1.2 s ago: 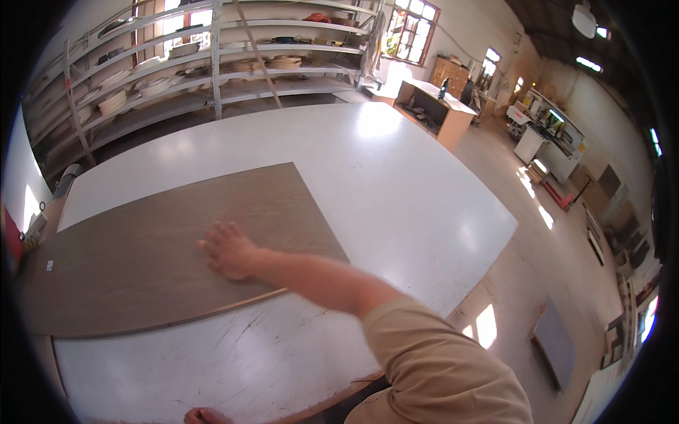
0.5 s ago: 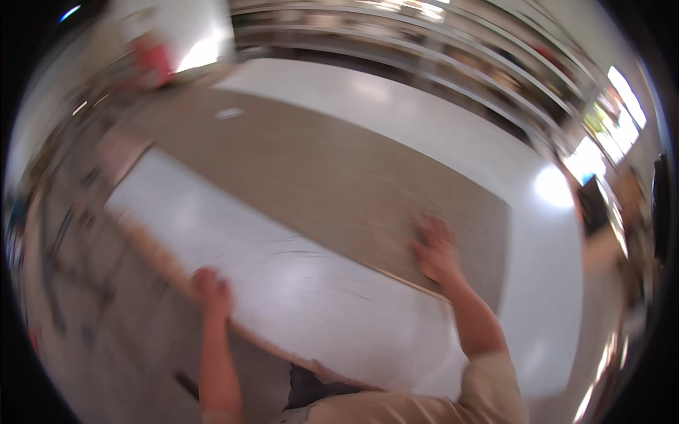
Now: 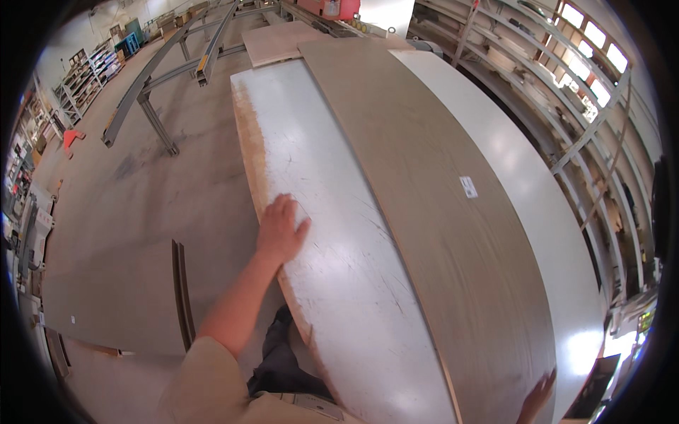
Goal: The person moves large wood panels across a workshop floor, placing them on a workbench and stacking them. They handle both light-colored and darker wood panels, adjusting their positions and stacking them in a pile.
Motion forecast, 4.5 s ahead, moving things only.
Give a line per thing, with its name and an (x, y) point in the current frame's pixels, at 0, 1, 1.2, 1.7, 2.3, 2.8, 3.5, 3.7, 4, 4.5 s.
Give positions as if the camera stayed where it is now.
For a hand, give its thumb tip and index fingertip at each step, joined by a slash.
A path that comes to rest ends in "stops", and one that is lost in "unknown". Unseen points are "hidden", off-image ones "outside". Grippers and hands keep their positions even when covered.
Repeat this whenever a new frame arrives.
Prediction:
long gray-brown wood panel with white label: (440, 201) (280, 302) (210, 321) (144, 337) (161, 343) (145, 339) (103, 320) (113, 323) (113, 323) hidden
left hand: (306, 220)/(294, 204) (285, 388)/(301, 385) (245, 400)/(260, 395) (174, 393)/(189, 391) (131, 375)/(139, 371) (152, 383)/(159, 379) (109, 351)/(114, 350) (120, 375)/(111, 376) (152, 362)/(148, 352) outside
right hand: (543, 380)/(555, 368) (395, 293)/(427, 270) (311, 291)/(335, 260) (152, 295)/(147, 269) (464, 279)/(476, 269) (464, 258)/(470, 259) (188, 290)/(203, 275) (191, 311)/(191, 291) (225, 389)/(232, 375) outside

